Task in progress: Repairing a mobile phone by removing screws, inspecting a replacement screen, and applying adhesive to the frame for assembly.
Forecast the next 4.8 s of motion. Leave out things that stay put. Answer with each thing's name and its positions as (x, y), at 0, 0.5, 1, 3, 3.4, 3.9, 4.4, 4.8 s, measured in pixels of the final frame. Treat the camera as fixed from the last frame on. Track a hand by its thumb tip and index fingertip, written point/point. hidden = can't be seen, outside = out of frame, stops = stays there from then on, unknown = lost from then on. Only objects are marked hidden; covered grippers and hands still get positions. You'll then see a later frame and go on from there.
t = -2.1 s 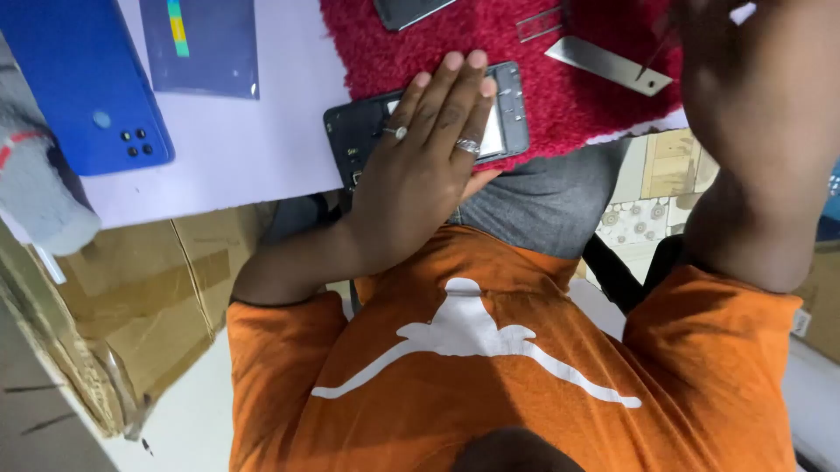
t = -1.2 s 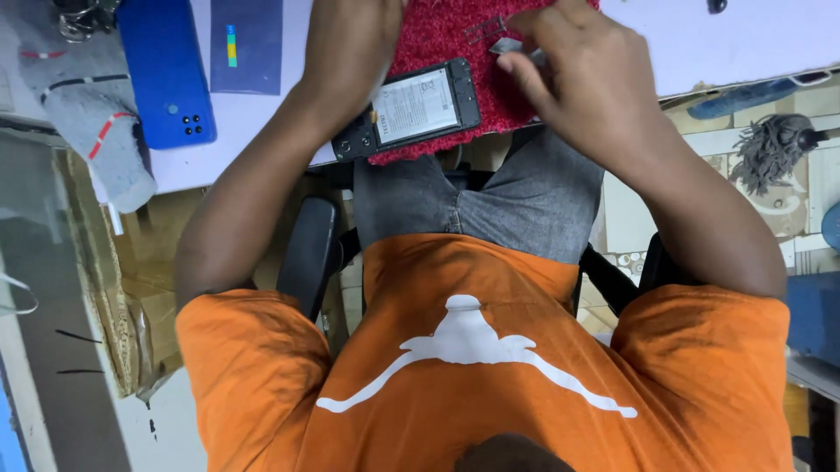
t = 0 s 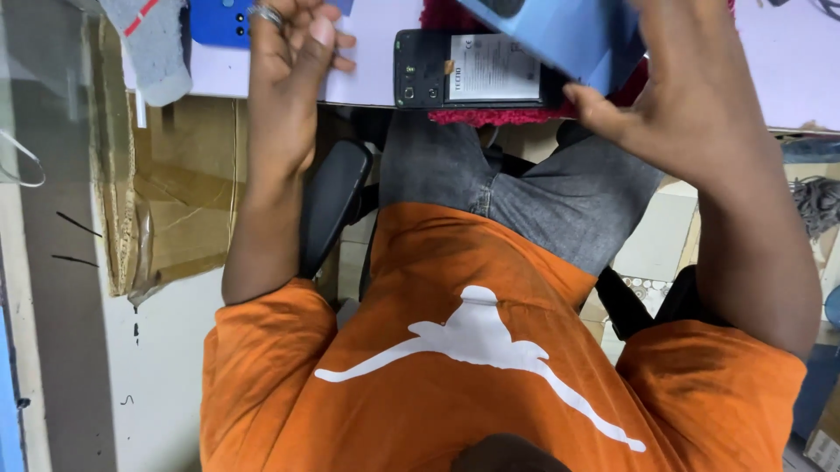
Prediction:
phone with black YJH screen: (479, 68) (479, 68) (462, 75) (507, 38) (504, 36) (485, 24) (480, 20) (478, 21)
light blue phone back cover: (564, 33) (483, 72) (471, 69) hidden hidden hidden hidden hidden
left hand: (326, 26)/(318, 5) (378, 62)/(373, 29) (392, 90)/(391, 36) unknown
right hand: (573, 91)/outside (534, 130)/(510, 48) (523, 121)/(496, 45) (573, 7)/(565, 43) (607, 6)/outside (533, 90)/outside (516, 75)/outside (510, 84)/outside

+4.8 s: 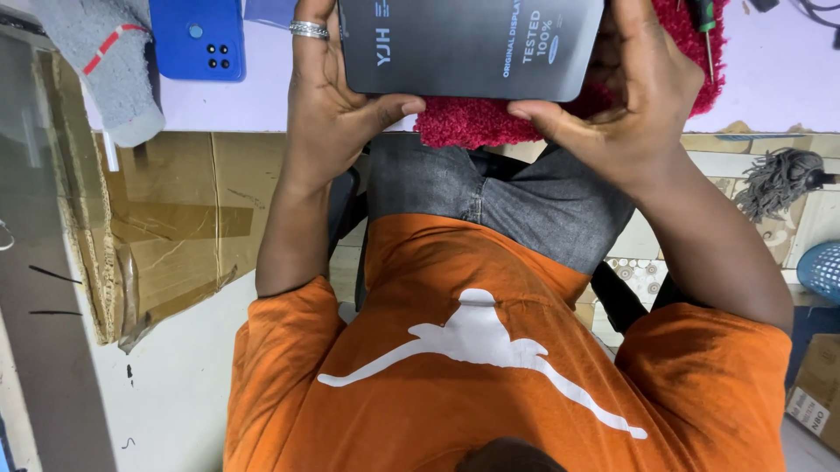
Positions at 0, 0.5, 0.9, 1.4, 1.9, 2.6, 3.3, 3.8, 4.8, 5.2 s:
phone with black YJH screen: (469, 42) (476, 47) (476, 36) (477, 87) (464, 122) (494, 46) (550, 127) (544, 127) (568, 95) (539, 124)
light blue phone back cover: hidden hidden hidden (478, 79) (464, 118) (494, 32) (551, 117) (545, 117) (569, 85) (547, 120)
left hand: (422, 101)/outside (423, 101)/outside (431, 88)/outside (434, 77)/(409, 6) (434, 52)/(416, 4) (408, 84)/(376, 40) (533, 136)/(549, 100) (542, 159)/(541, 86) (502, 93)/(522, 65) (522, 106)/(528, 96)
right hand: (504, 103)/outside (507, 113)/outside (540, 79)/(594, 1) (574, 88)/(701, 26) (528, 178)/(647, 128) (552, 50)/(563, 28) (542, 152)/(585, 80) (557, 132)/(592, 91) (603, 107)/(624, 75) (534, 139)/(566, 101)

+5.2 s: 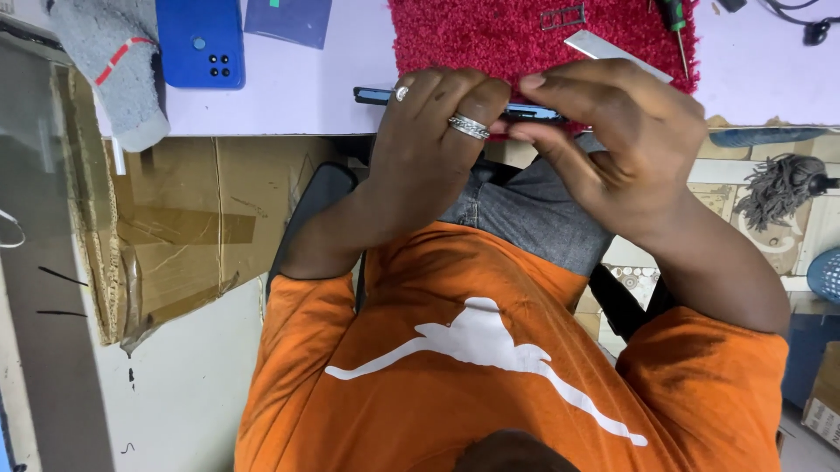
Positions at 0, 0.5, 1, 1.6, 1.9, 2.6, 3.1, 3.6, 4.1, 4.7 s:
phone with black YJH screen: (512, 114) (502, 40) (484, 50) (486, 30) (474, 40) (519, 48) (478, 73) (492, 67) (466, 53) (487, 53)
light blue phone back cover: (518, 110) (502, 35) (484, 46) (480, 18) (473, 30) (518, 38) (484, 68) (498, 63) (466, 48) (488, 47)
left hand: (496, 98)/(501, 88) (469, 61)/(460, 31) (468, 60)/(468, 48) (451, 39)/(431, 7) (431, 26)/(444, 16) (493, 71)/(492, 20) (475, 78)/(481, 38) (469, 65)/(488, 20) (433, 54)/(437, 34) (472, 59)/(467, 28)
right hand: (506, 128)/(534, 89) (548, 33)/(565, 24) (487, 56)/(500, 36) (516, 29)/(526, 18) (513, 40)/(523, 27) (497, 74)/(533, 31) (490, 96)/(515, 37) (493, 74)/(502, 55) (492, 60)/(501, 44) (495, 56)/(507, 45)

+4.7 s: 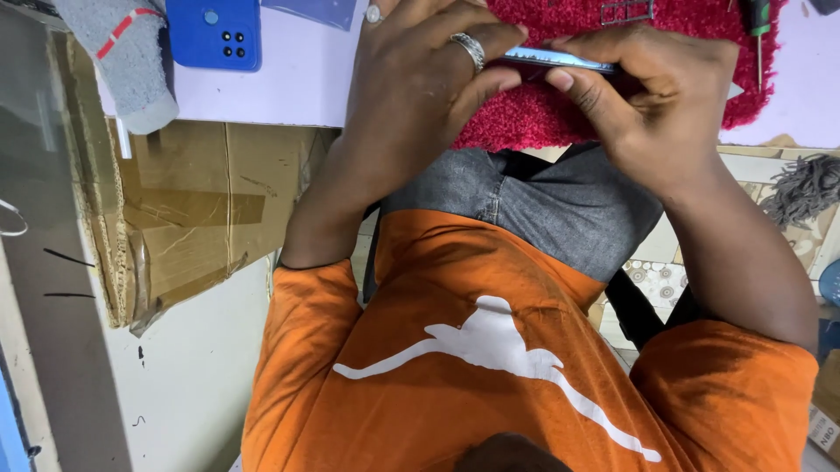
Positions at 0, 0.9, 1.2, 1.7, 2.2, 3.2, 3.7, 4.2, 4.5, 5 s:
phone with black YJH screen: (538, 62) (510, 47) (481, 63) (496, 73) (541, 70) (471, 62) (441, 53) (429, 64) (437, 72) (434, 70)
left hand: (522, 69)/(519, 32) (443, 38)/outside (444, 152)/outside (527, 144)/outside (549, 138)/outside (473, 134)/(456, 2) (411, 115)/(413, 21) (366, 35)/outside (377, 45)/outside (387, 50)/(409, 5)
right hand: (546, 65)/(561, 53) (555, 52)/(582, 16) (565, 82)/(560, 21) (498, 173)/(568, 26) (522, 151)/(598, 2) (463, 139)/(522, 18) (426, 109)/(511, 0) (513, 38)/(524, 60) (487, 97)/(527, 104) (486, 92)/(535, 132)

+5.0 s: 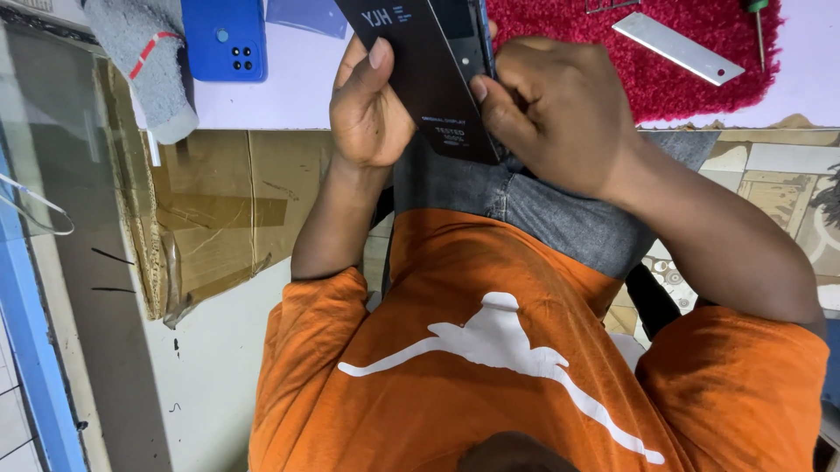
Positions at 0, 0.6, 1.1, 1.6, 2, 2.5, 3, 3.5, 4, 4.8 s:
phone with black YJH screen: (427, 63) (436, 67) (447, 84) (439, 73) (438, 58) (447, 64) (460, 67) stops
left hand: (381, 47)/(401, 3) (398, 54)/(421, 13) (413, 71)/(437, 36) (404, 59)/(424, 20) (395, 36)/(412, 0) (372, 23)/outside (377, 27)/outside (376, 28)/outside (356, 35)/outside (363, 33)/outside
right hand: (478, 82)/(528, 118) (487, 48)/(543, 87) outside/(543, 37) unknown

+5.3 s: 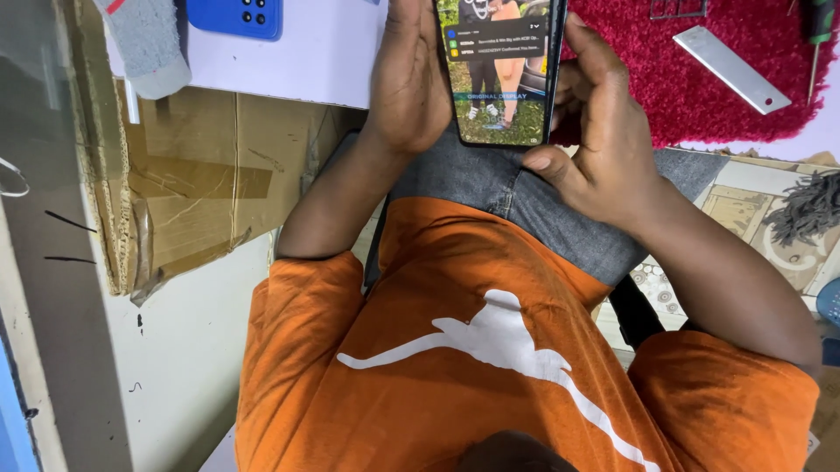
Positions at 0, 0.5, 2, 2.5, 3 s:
phone with black YJH screen: (499, 59) (486, 57) (502, 55) (550, 75) (550, 78)
left hand: outside outside outside (432, 53)/(525, 20) (510, 42)/(525, 18)
right hand: (529, 154)/(577, 30) (542, 91)/(564, 112) (538, 101)/(569, 45) (599, 53)/(580, 25) (611, 51)/(585, 1)

